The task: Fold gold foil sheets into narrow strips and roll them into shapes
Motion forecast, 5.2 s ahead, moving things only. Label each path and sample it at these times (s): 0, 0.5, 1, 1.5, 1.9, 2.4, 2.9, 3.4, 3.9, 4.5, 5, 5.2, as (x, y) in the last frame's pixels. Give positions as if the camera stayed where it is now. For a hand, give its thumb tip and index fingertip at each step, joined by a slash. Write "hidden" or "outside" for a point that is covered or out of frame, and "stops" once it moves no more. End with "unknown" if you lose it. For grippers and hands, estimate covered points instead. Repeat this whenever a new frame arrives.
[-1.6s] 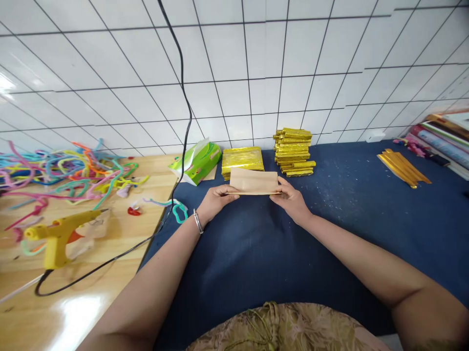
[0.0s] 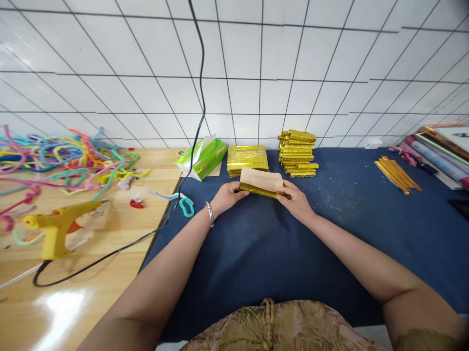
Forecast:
gold foil sheet with tan paper backing: (261, 182) (262, 183) (261, 184) (262, 186) (259, 191) (260, 195) (261, 198) (260, 196) (261, 191) (261, 195) stops
left hand: (249, 193)/(250, 188) (248, 194)/(251, 191) (248, 193)/(250, 193) (247, 195)/(246, 196) (246, 195)/(246, 193) (249, 194)/(246, 194) (248, 192)/(241, 191) (248, 190)/(246, 188) (247, 188)/(246, 188) (246, 188)/(243, 191) (255, 221)/(260, 203) (248, 218)/(251, 200)
right hand: (280, 197)/(274, 191) (279, 197)/(273, 192) (279, 197)/(274, 196) (281, 196)/(277, 194) (278, 199)/(276, 199) (280, 198)/(278, 198) (281, 197)/(280, 200) (280, 196)/(281, 186) (284, 193)/(283, 193) (285, 192)/(282, 192) (280, 197)/(282, 199) (279, 198)/(282, 198)

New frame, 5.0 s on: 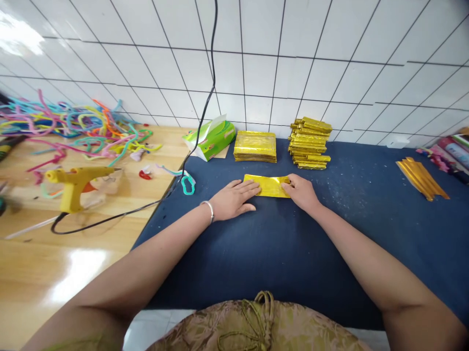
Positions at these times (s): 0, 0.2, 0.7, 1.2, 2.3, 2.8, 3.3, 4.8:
left hand: (254, 204)/(262, 187) (248, 201)/(254, 184) (266, 213)/(270, 192) (258, 209)/(262, 188) (259, 199)/(265, 182) (260, 198)/(265, 183) (251, 191)/(252, 175) (237, 190)/(241, 175)
right hand: (284, 185)/(286, 188) (284, 187)/(287, 188) (275, 185)/(275, 176) (261, 205)/(272, 184) (239, 184)/(244, 174) (247, 184)/(249, 172) (260, 200)/(263, 181) (284, 194)/(281, 177)

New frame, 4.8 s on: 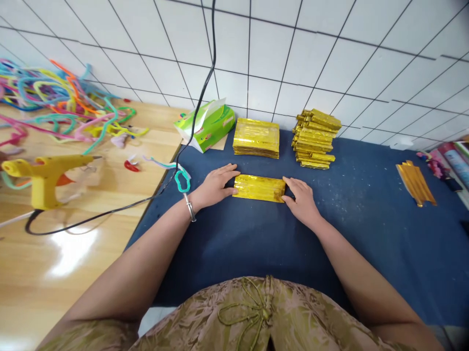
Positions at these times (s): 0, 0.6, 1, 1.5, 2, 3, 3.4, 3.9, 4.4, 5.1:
gold foil sheet with tan paper backing: (259, 188) (259, 189) (261, 186) (255, 183) (252, 183) stops
left hand: (237, 190)/(241, 173) (238, 182)/(241, 177) (237, 181)/(241, 182) (232, 190)/(234, 193) (231, 195)/(234, 194) (228, 195)/(222, 193) (232, 197)/(245, 196) (238, 206)/(250, 199) (239, 217)/(246, 200) (249, 223)/(251, 200)
right hand: (285, 196)/(284, 178) (286, 194)/(284, 182) (285, 193)/(288, 176) (282, 200)/(277, 201) (276, 197)/(275, 204) (269, 193)/(280, 199) (269, 192)/(280, 199) (270, 194)/(272, 188) (253, 227)/(257, 200) (254, 225)/(260, 200)

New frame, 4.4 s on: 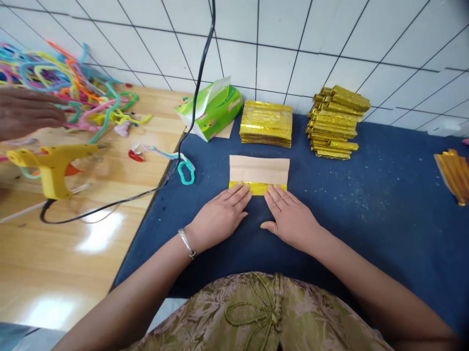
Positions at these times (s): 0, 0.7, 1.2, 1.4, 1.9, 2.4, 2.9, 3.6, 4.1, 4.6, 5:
gold foil sheet with tan paper backing: (259, 175) (260, 176) (258, 176) (263, 178) (274, 180) (282, 181) (269, 177) (270, 171) stops
left hand: (246, 213)/(254, 194) (258, 219)/(260, 194) (257, 220)/(257, 192) (255, 207)/(255, 183) (269, 181)/(283, 165) (270, 180)/(274, 176) (261, 171)/(271, 169) (253, 177)/(258, 174) (255, 174)/(249, 176) (252, 175)/(256, 169) (250, 177)/(259, 172)
right hand: (262, 224)/(266, 194) (263, 222)/(270, 194) (261, 221)/(265, 189) (264, 230)/(270, 199) (265, 235)/(256, 216) (286, 215)/(276, 202) (300, 189)/(286, 181) (291, 174)/(290, 181) (287, 174)/(292, 176) (288, 173)/(293, 175) (290, 172)/(287, 168)

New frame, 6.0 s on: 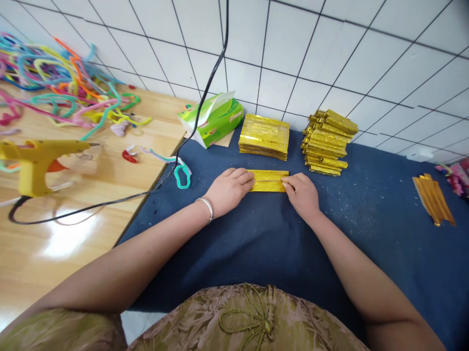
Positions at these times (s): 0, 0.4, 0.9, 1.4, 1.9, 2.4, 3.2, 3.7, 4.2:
gold foil sheet with tan paper backing: (265, 180) (263, 181) (263, 182) (261, 181) (261, 181) (261, 181) (260, 181) (260, 188) (261, 188)
left hand: (248, 188)/(257, 183) (249, 189)/(257, 185) (248, 189)/(256, 183) (250, 203)/(263, 188) (243, 194)/(253, 187) (256, 216)/(260, 183) (263, 214)/(259, 184) (263, 211)/(265, 201) (258, 208)/(264, 204)
right hand: (286, 184)/(282, 181) (288, 185)/(282, 181) (251, 186)/(251, 169) (254, 195)/(261, 170) (259, 189)/(261, 170) (263, 188)/(262, 170) (287, 200)/(290, 183) (277, 185)/(277, 171) (271, 195)/(268, 181)

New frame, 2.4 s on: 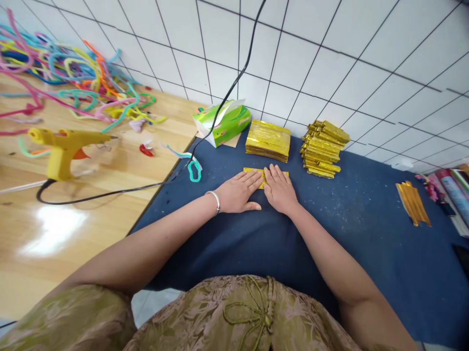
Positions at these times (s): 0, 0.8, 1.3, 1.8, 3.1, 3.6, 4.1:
left hand: (261, 207)/(264, 180) (267, 206)/(264, 181) (268, 203)/(269, 196) (263, 201)/(268, 198) (262, 200)/(271, 193) stops
right hand: (267, 185)/(266, 169) (288, 196)/(290, 182) (279, 183)/(279, 171) (274, 191)/(271, 179) (277, 215)/(272, 203) (281, 198)/(276, 187) (273, 178)/(266, 168)

